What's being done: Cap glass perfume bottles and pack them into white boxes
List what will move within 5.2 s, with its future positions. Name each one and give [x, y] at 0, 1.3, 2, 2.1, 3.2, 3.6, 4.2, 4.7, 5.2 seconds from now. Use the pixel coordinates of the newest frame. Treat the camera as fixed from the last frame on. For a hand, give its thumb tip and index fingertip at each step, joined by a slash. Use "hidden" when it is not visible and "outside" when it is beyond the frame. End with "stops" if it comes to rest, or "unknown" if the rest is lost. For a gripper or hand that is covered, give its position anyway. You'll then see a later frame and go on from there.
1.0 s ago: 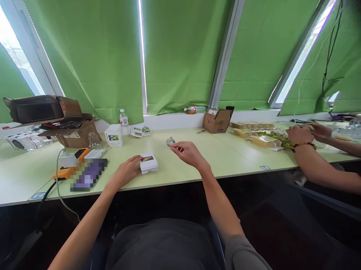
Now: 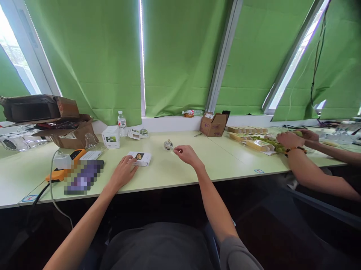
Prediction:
round glass perfume bottle: [168, 146] [165, 148] [156, 155] stops
left hand: [137, 167]/[138, 161] [140, 169]/[142, 165] stops
right hand: [175, 151]/[173, 153] [168, 150]/[167, 144] [164, 147]/[162, 145] [167, 146]/[164, 144] unknown

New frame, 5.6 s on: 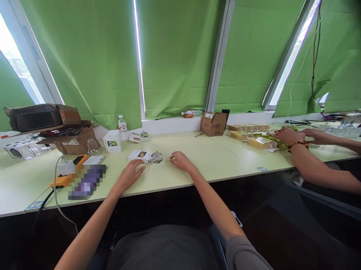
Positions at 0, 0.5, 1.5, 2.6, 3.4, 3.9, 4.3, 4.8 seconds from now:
round glass perfume bottle: [157, 157] [157, 158] [153, 168] stops
small gold spray pump: [171, 159] [173, 159] [169, 159] [154, 160] [152, 161] [152, 161] hidden hidden
left hand: [145, 167]/[146, 163] [157, 160]/[156, 154] [152, 171]/[152, 163] stops
right hand: [171, 161]/[170, 160] [172, 162]/[170, 162] [170, 161]/[169, 161] [155, 160]/[154, 159] [154, 160]/[152, 159] stops

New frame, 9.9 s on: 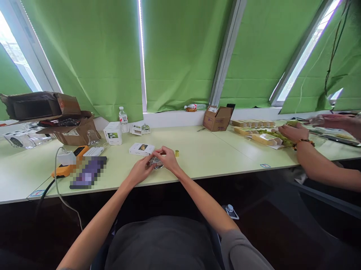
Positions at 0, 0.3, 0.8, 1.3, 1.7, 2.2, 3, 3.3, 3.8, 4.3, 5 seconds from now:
gold bottle cap: [177, 153] [177, 153] [176, 152] [175, 152] [166, 150] [161, 149] [157, 153] [157, 153] [157, 154] [157, 155] [162, 151]
left hand: [156, 165]/[157, 154] [156, 164]/[158, 158] [156, 164]/[156, 155] [156, 164]/[156, 155] [156, 164]/[157, 156] [156, 164]/[157, 156] [156, 164]/[157, 155] [156, 164]/[158, 155] [156, 164]/[158, 156] [156, 165]/[156, 158] [150, 159]/[148, 149]
right hand: [154, 153]/[156, 155] [153, 156]/[158, 154] [176, 151]/[175, 149] [177, 154]/[174, 151] [164, 147]/[163, 146] [161, 148]/[160, 145] [157, 153]/[155, 152] [157, 153]/[155, 153] [157, 154]/[155, 155] [156, 162]/[156, 157] [162, 162]/[164, 158]

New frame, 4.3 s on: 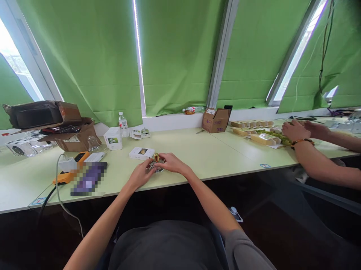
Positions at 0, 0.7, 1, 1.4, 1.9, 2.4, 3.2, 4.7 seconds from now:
small white perfume box: [141, 153] [141, 153] [143, 154] [144, 159] [143, 161] [147, 165] [149, 163] [155, 161]
round glass perfume bottle: [157, 166] [161, 163] [162, 162] [163, 162] [162, 162] [154, 162] [150, 164] [157, 158]
gold bottle cap: [156, 158] [161, 155] [162, 154] [163, 154] [162, 155] [158, 154] [156, 156] [161, 149]
left hand: [156, 168]/[156, 162] [150, 163]/[148, 153] [149, 164]/[146, 154] [147, 168]/[146, 161] [144, 164]/[145, 161] [145, 160]/[145, 164] [144, 156]/[146, 164] [157, 167]/[159, 163]
right hand: [156, 165]/[156, 161] [162, 166]/[163, 162] [163, 165]/[164, 160] [163, 164]/[165, 161] [163, 165]/[165, 162] [156, 166]/[158, 161] [153, 169]/[152, 161] [159, 160]/[159, 154]

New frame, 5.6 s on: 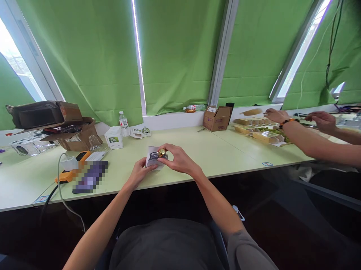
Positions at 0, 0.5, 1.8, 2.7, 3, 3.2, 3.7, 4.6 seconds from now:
gold bottle cap: [162, 151] [160, 155] [160, 157] [159, 159] [160, 160] [159, 159] [160, 160] hidden
right hand: [160, 160]/[158, 153] [163, 153]/[159, 156] [163, 154]/[158, 156] [161, 157]/[158, 158] [163, 157]/[158, 159] [162, 157]/[158, 159] [162, 159]/[160, 161] [159, 162]/[159, 164]

